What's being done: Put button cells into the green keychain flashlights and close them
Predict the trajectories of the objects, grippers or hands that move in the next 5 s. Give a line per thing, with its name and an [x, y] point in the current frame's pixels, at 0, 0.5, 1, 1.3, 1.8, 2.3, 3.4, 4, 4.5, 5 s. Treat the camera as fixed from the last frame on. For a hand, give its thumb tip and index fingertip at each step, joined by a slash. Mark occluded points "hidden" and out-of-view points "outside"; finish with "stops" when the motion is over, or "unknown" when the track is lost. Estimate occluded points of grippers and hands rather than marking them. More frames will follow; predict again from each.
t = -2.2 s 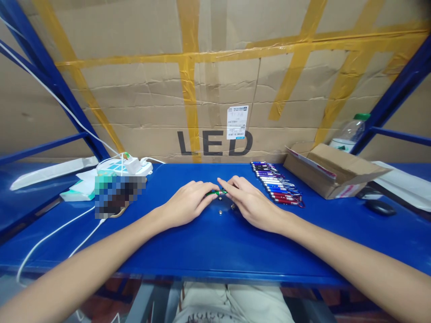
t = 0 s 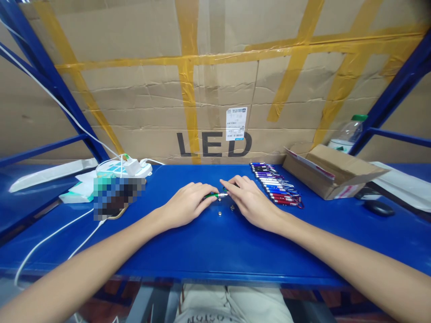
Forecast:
right hand: [229, 193]/[214, 180] [229, 193]/[214, 181] [228, 193]/[213, 181] [229, 194]/[214, 181] [228, 193]/[213, 179] [229, 192]/[214, 185] [232, 193]/[212, 182] [229, 195]/[224, 198] [229, 198]/[235, 200] [228, 198]/[224, 194]

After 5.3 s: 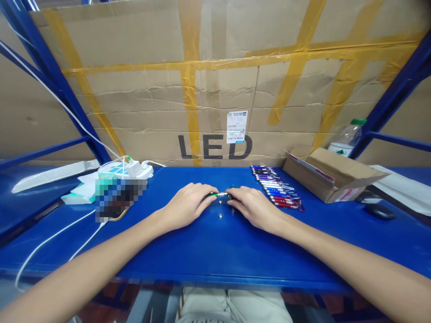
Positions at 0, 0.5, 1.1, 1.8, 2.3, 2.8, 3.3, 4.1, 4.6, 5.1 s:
green keychain flashlight: [215, 196] [216, 196] [216, 196] [215, 197] [216, 197] [215, 197] [216, 197] [215, 202] [216, 208] [216, 213]
left hand: [215, 197]/[217, 195] [216, 197]/[218, 196] [216, 197]/[218, 196] [216, 199]/[218, 197] [216, 199]/[218, 197] [216, 199]/[218, 196] [216, 199]/[218, 197] [217, 204]/[217, 201] [220, 209]/[217, 208] [221, 217]/[213, 213]
right hand: [229, 201]/[228, 203] [230, 201]/[230, 207] [231, 199]/[232, 206] [229, 197]/[224, 196] [229, 196]/[223, 194] [228, 198]/[224, 196] [228, 199]/[224, 199] [225, 204]/[224, 204] [226, 204]/[223, 204] [232, 194]/[224, 187]

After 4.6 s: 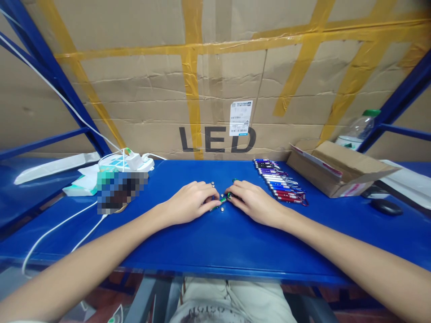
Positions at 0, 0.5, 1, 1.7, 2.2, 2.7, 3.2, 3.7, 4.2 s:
green keychain flashlight: [218, 202] [218, 206] [219, 197] [213, 183] [208, 177] [214, 207] [215, 205] [214, 190] [215, 186]
green carabiner clip: [228, 195] [234, 185] [237, 178] [236, 179] [237, 178] [238, 177] [233, 178] [234, 180] [235, 183]
left hand: [222, 202]/[219, 202] [223, 210]/[214, 206] [220, 200]/[216, 198] [215, 187]/[217, 183] [212, 179]/[213, 175] [214, 209]/[217, 207] [216, 208]/[218, 207] [217, 192]/[218, 188] [217, 190]/[218, 185]
right hand: [228, 198]/[224, 198] [234, 187]/[226, 180] [234, 181]/[228, 173] [238, 182]/[232, 184] [236, 180]/[233, 182] [236, 180]/[232, 179] [236, 182]/[234, 184] [235, 185]/[236, 190] [235, 187]/[235, 191]

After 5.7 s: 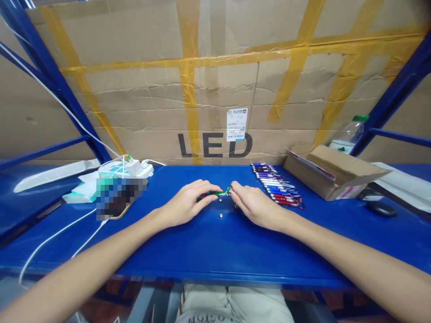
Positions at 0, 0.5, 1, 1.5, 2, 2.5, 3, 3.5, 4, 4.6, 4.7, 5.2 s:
green keychain flashlight: [215, 193] [218, 196] [217, 194] [215, 192] [215, 195] [218, 200] [214, 195] [215, 195] [215, 195] [213, 189] [212, 189] [213, 201]
green carabiner clip: [230, 190] [229, 192] [229, 192] [229, 190] [230, 192] [230, 190] [229, 192] [229, 193] [229, 193] [229, 190] [230, 190] [229, 199]
left hand: [215, 197]/[222, 192] [216, 198]/[223, 195] [216, 196]/[222, 195] [216, 194]/[221, 192] [217, 195]/[223, 196] [220, 200]/[224, 200] [218, 195]/[222, 196] [218, 195]/[222, 197] [219, 196]/[223, 197] [216, 189]/[219, 189] [215, 188]/[219, 189] [220, 203]/[221, 202]
right hand: [229, 193]/[237, 200] [228, 196]/[235, 203] [229, 195]/[236, 202] [230, 193]/[235, 201] [228, 195]/[235, 202] [228, 194]/[234, 201] [229, 195]/[235, 203] [229, 197]/[234, 203] [229, 197]/[232, 203] [226, 197]/[231, 199] [226, 197]/[232, 199] [225, 204]/[224, 206]

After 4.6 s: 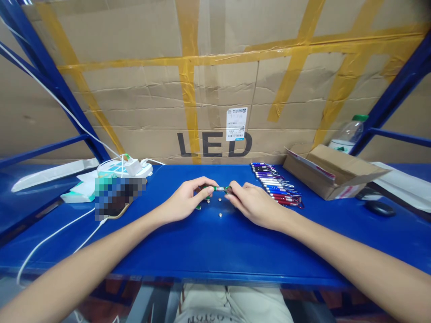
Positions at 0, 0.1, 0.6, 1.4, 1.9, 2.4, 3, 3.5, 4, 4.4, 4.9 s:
green keychain flashlight: [212, 188] [212, 188] [213, 201] [214, 227] [216, 234] [217, 235] [213, 234] stops
green carabiner clip: [229, 189] [229, 189] [229, 199] [230, 227] [236, 237] stops
left hand: [216, 188]/[219, 189] [215, 187]/[219, 188] [220, 202]/[220, 201] [216, 235]/[214, 230] [216, 242]/[212, 232] [221, 239]/[212, 231] [214, 205]/[210, 206] [212, 204]/[203, 204] [213, 206]/[204, 207] [215, 209]/[207, 210] [215, 211]/[208, 211]
right hand: [226, 196]/[231, 198] [226, 196]/[232, 198] [225, 203]/[224, 205] [223, 234]/[235, 232] [223, 225]/[219, 225] [223, 223]/[225, 223] [222, 223]/[223, 217] [222, 221]/[221, 215] [223, 218]/[226, 219] stops

